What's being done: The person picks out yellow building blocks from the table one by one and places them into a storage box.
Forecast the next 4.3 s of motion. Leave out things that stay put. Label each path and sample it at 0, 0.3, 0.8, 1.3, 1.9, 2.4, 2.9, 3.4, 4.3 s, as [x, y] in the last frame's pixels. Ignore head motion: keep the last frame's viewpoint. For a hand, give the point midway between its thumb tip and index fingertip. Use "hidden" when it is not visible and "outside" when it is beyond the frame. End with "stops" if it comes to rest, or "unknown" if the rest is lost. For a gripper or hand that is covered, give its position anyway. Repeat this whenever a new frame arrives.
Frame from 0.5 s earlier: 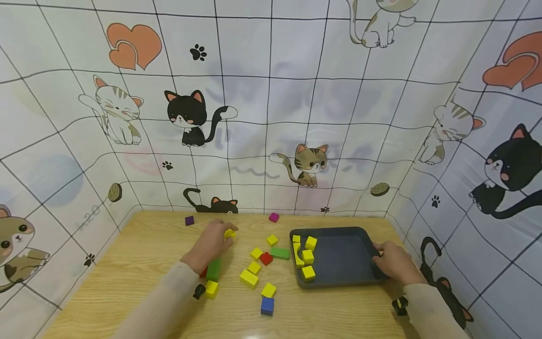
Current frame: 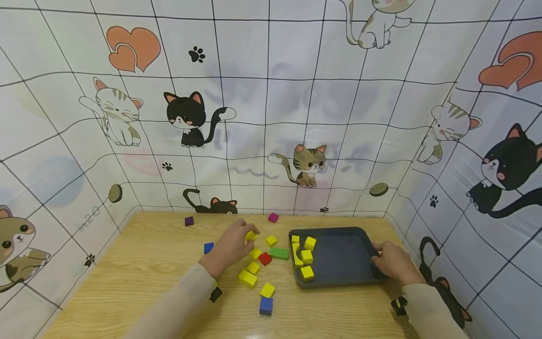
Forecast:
yellow cube block: [251, 236] [266, 242] [306, 258] [325, 269] [323, 274] stops
left hand: [259, 239] [276, 246] [313, 262] [331, 273] [329, 277] [322, 267] [296, 247] [277, 242] [276, 243]

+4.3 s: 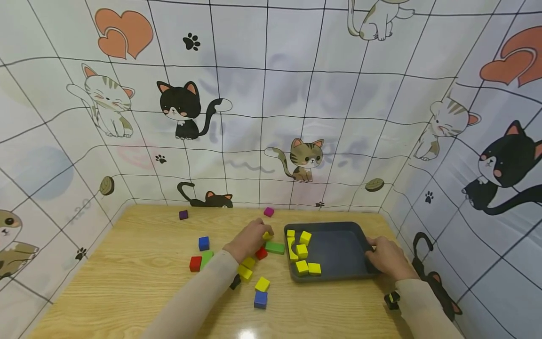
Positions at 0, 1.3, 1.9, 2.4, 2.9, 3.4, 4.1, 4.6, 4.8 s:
yellow cube block: [267, 235] [266, 233] [281, 234] [302, 240] [319, 252] [320, 258] [315, 257] stops
left hand: [272, 238] [273, 238] [287, 238] [307, 244] [323, 256] [324, 261] [317, 257] [276, 257] [263, 264]

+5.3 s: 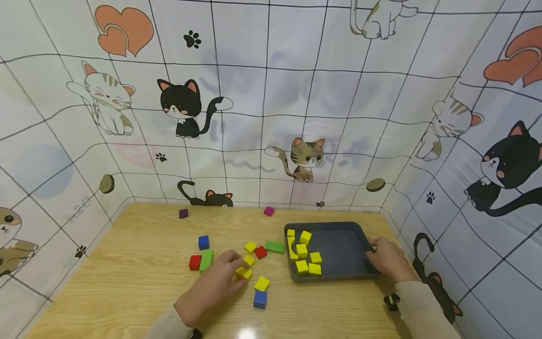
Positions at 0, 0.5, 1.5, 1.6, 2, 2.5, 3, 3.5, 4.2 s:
long yellow rectangular block: [244, 272] [243, 273] [244, 274] [244, 274] [247, 272] [257, 267] [288, 255] [320, 242] [327, 244]
left hand: [252, 277] [251, 277] [249, 276] [249, 276] [252, 275] [263, 268] [293, 257] [323, 243] [328, 242]

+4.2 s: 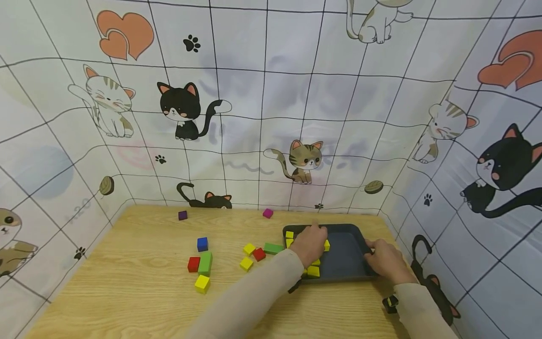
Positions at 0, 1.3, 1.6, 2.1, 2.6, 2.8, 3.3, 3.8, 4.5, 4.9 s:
yellow cube block: [249, 249] [249, 249] [249, 249] [249, 249] [249, 248] [248, 249] [249, 247] [245, 246] [261, 241] [294, 245]
left hand: [326, 244] [279, 236] [262, 242] [255, 249] [256, 249] [255, 250] [255, 249] [253, 247] [268, 242] [299, 247]

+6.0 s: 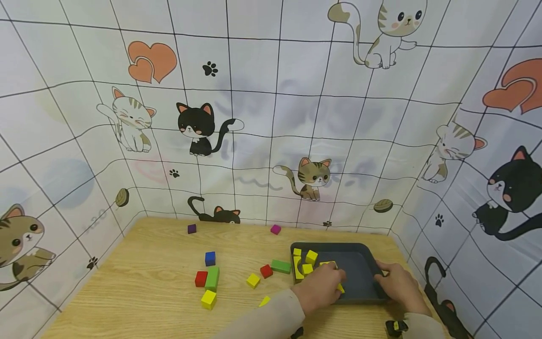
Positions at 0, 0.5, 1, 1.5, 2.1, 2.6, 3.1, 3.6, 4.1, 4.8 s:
yellow cube block: [253, 280] [253, 280] hidden hidden [255, 278] [255, 278] [255, 279] [257, 274] [268, 270] [312, 270]
left hand: [346, 288] [338, 285] [299, 272] [268, 269] [262, 278] [261, 281] [260, 281] [263, 276] [274, 271] [318, 270]

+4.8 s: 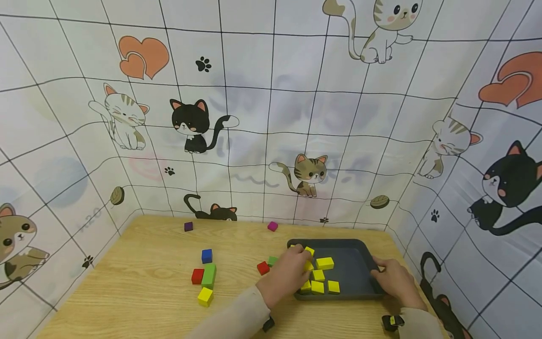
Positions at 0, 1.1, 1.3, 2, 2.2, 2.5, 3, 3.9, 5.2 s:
yellow cube block: [309, 266] [340, 276] stops
left hand: [314, 267] [346, 274] [342, 272] [293, 276] [279, 284] [269, 298] [271, 309] [278, 310] [317, 287]

